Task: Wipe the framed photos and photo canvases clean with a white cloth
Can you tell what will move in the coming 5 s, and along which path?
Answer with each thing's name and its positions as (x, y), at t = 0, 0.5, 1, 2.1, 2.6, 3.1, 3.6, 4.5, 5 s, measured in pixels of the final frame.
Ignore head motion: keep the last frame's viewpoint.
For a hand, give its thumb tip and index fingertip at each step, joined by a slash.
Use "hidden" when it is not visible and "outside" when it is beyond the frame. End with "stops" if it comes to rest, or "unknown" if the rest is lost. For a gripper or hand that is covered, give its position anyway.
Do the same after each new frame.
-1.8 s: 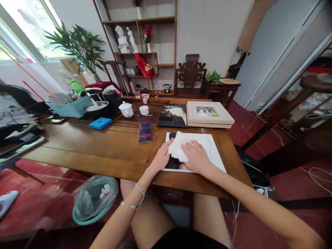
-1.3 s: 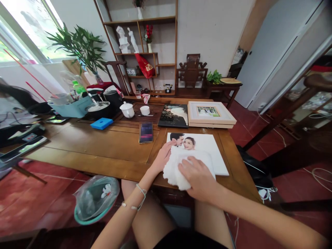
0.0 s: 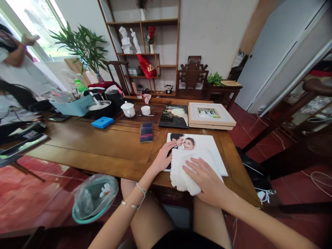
white cloth: (191, 169) (207, 149) (198, 139) (206, 144) (201, 140) (200, 171) (202, 133) (204, 140) (193, 147)
right hand: (199, 184)/(184, 166) (203, 161)/(199, 150) (197, 150)/(192, 140) (208, 158)/(199, 145) (205, 152)/(195, 141) (212, 186)/(194, 171) (202, 141)/(197, 133) (197, 149)/(196, 139) (190, 162)/(188, 147)

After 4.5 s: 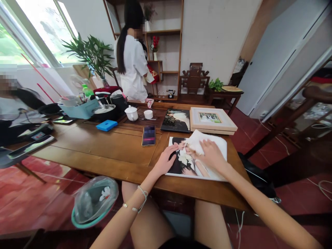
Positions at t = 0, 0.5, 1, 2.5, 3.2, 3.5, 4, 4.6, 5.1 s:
white cloth: (205, 145) (195, 151) (190, 163) (202, 149) (186, 167) (208, 144) (184, 139) (194, 171) (200, 154)
right hand: (199, 154)/(198, 143) (192, 166)/(190, 151) (194, 177)/(187, 162) (205, 162)/(197, 150) (189, 183)/(179, 167) (205, 154)/(200, 146) (186, 149)/(181, 142) (204, 186)/(188, 171) (204, 169)/(194, 154)

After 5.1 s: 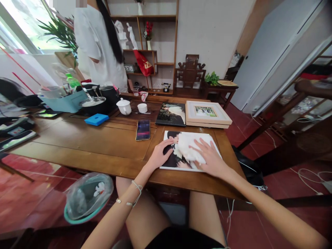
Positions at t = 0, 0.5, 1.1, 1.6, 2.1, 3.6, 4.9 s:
white cloth: (195, 147) (198, 134) (192, 138) (185, 167) (200, 135) (195, 133) (192, 136)
right hand: (199, 162)/(189, 148) (197, 142)/(193, 133) (193, 149)/(189, 138) (195, 179)/(181, 164) (199, 143)/(196, 134) (194, 141)/(191, 133) (192, 147)/(185, 134)

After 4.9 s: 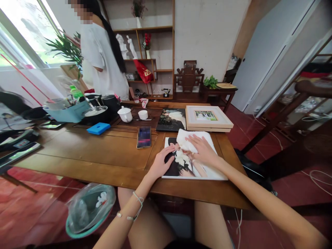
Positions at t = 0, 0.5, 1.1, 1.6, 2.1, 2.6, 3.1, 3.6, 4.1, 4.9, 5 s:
white cloth: (193, 142) (191, 175) (185, 177) (184, 138) (200, 138) (192, 159) (207, 172) (204, 136) (201, 178) (194, 170) (196, 157)
right hand: (194, 153)/(186, 140) (191, 195)/(181, 168) (180, 194)/(174, 169) (178, 144)/(178, 142) (198, 147)/(193, 138) (200, 175)/(187, 160) (203, 180)/(197, 163) (203, 144)/(198, 135) (216, 197)/(196, 178) (204, 186)/(187, 169) (203, 171)/(190, 158)

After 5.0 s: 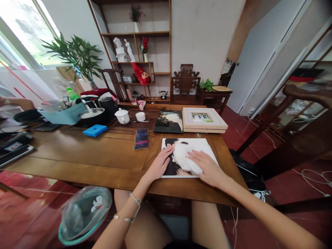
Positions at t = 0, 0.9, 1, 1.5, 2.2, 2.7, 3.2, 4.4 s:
white cloth: (192, 158) (195, 147) (196, 147) (185, 172) (174, 139) (190, 169) (204, 140) (198, 165)
right hand: (199, 171)/(186, 158) (192, 160)/(187, 149) (191, 157)/(188, 147) (185, 185)/(178, 172) (174, 143)/(174, 142) (198, 184)/(184, 168) (202, 148)/(197, 142) (205, 182)/(189, 165)

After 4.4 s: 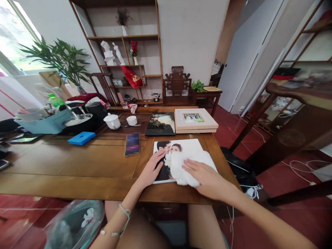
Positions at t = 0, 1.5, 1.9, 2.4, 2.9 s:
white cloth: (190, 167) (206, 156) (189, 151) (167, 165) (198, 168)
left hand: (163, 162)/(167, 154) (163, 162)/(168, 153) (163, 162)/(168, 153) (150, 152)/(150, 146) (156, 153)/(156, 150)
right hand: (198, 184)/(182, 168) (209, 170)/(193, 156) (195, 163)/(183, 153) (172, 182)/(159, 168) (205, 183)/(191, 175)

